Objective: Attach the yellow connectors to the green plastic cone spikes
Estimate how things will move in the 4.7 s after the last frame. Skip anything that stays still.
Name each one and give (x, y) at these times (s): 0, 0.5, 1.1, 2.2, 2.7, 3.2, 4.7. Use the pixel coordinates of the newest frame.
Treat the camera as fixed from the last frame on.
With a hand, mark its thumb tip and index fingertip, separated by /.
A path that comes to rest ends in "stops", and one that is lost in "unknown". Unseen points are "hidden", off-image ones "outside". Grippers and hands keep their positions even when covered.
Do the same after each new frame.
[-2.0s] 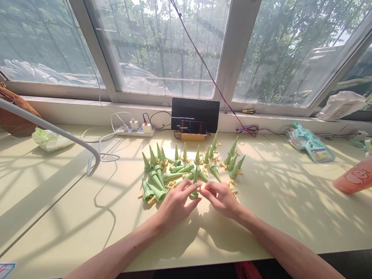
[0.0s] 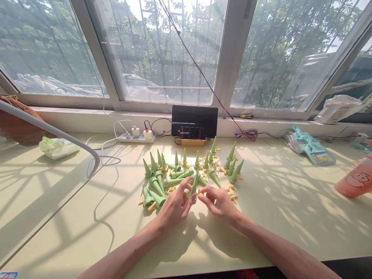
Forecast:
green cone spike with yellow connector: (194, 187) (192, 192) (174, 152) (176, 146) (177, 149) stops
green plastic cone spike: hidden hidden (187, 192) (187, 192) (187, 192) (190, 190) (202, 198)
left hand: (193, 195)/(194, 178) (192, 195)/(193, 194) (177, 155)/(174, 158) (179, 150)/(176, 150) (186, 178)/(186, 182) (192, 193)/(187, 194) (200, 192)/(198, 195)
right hand: (200, 196)/(200, 197) (198, 196)/(200, 200) (197, 193)/(206, 204) (198, 194)/(209, 203) (200, 191)/(210, 202) (204, 188)/(207, 197) (206, 185)/(205, 187)

